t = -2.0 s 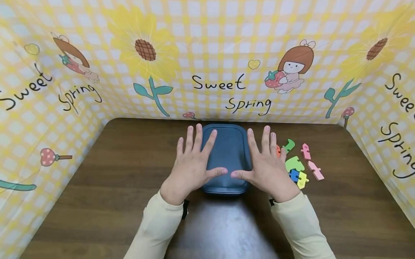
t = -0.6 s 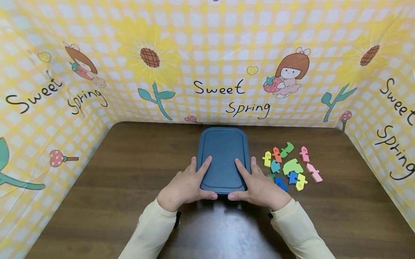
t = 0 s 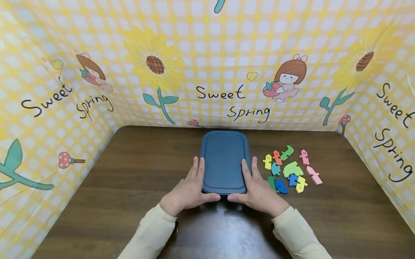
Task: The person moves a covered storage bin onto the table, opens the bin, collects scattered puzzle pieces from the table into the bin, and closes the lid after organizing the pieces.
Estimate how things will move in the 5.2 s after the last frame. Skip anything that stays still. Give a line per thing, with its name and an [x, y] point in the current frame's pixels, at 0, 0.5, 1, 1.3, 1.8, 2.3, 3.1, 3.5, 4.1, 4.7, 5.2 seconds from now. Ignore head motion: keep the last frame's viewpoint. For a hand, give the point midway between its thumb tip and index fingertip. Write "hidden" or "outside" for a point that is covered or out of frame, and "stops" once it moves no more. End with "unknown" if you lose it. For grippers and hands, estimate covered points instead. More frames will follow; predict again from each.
dark blue plastic lid: [224, 161] [224, 161] [224, 161] [225, 161] [224, 161] [224, 158] [220, 156] [213, 154] [203, 155] [187, 155] [172, 156]
left hand: [204, 176] [205, 176] [205, 177] [206, 177] [206, 176] [207, 174] [200, 172] [194, 171] [185, 172] [167, 172] [150, 173]
right hand: [228, 175] [229, 176] [229, 176] [228, 176] [226, 176] [226, 174] [221, 172] [216, 171] [208, 170] [191, 170] [174, 171]

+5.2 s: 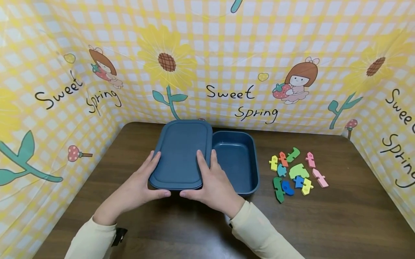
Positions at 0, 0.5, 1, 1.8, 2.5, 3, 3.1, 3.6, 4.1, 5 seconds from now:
dark blue plastic lid: [182, 153] [173, 161] [169, 169] [171, 168] stops
left hand: [160, 170] [149, 176] [148, 180] [151, 183] [168, 175] [191, 171] [195, 171] [209, 172] [212, 172] [214, 171]
right hand: [183, 169] [171, 174] [168, 180] [170, 180] [169, 190] [186, 205] [193, 207] [230, 189] [274, 159] [317, 179]

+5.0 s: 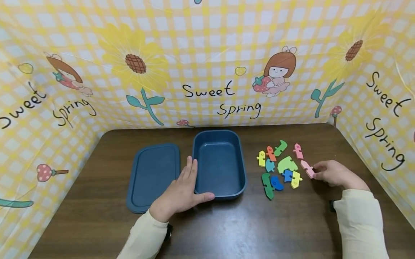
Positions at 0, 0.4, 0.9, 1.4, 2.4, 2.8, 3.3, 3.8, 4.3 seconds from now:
light pink puzzle piece: [308, 170] [305, 170] [303, 170] [303, 170] [301, 163] [290, 160] [270, 162] [260, 162] [252, 159]
right hand: [305, 172] [302, 177] [296, 166] [295, 169] [291, 163] [281, 161] [263, 162] [253, 163] [245, 160]

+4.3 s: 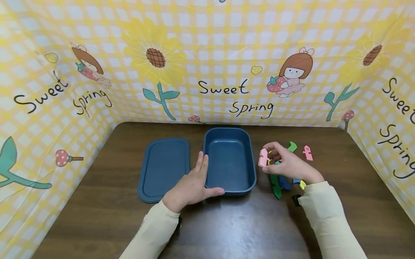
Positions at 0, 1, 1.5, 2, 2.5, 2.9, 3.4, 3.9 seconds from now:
light pink puzzle piece: [263, 158] [236, 144] [219, 135] [213, 138] [212, 146] [210, 150] stops
right hand: [255, 159] [228, 145] [212, 136] [206, 138] [204, 147] [203, 149] [208, 141] [229, 127]

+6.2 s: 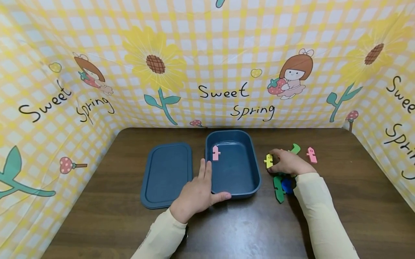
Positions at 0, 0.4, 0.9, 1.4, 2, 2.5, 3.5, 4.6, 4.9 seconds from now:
yellow puzzle piece: [269, 161] [268, 161] [268, 156] [266, 152] [255, 152] [242, 144] [221, 146] [222, 150] [221, 150]
right hand: [260, 161] [260, 161] [260, 157] [258, 153] [248, 154] [235, 145] [213, 148] [215, 152] [214, 151]

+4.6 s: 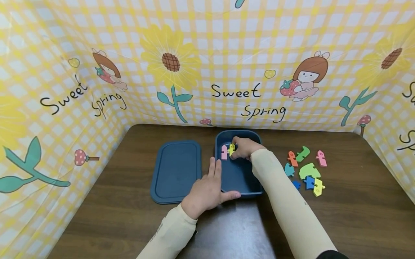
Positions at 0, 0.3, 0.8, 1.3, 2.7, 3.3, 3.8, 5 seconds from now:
right hand: [224, 151] [223, 151] [219, 148] [217, 151] [233, 131] [281, 148] [286, 156] [278, 153]

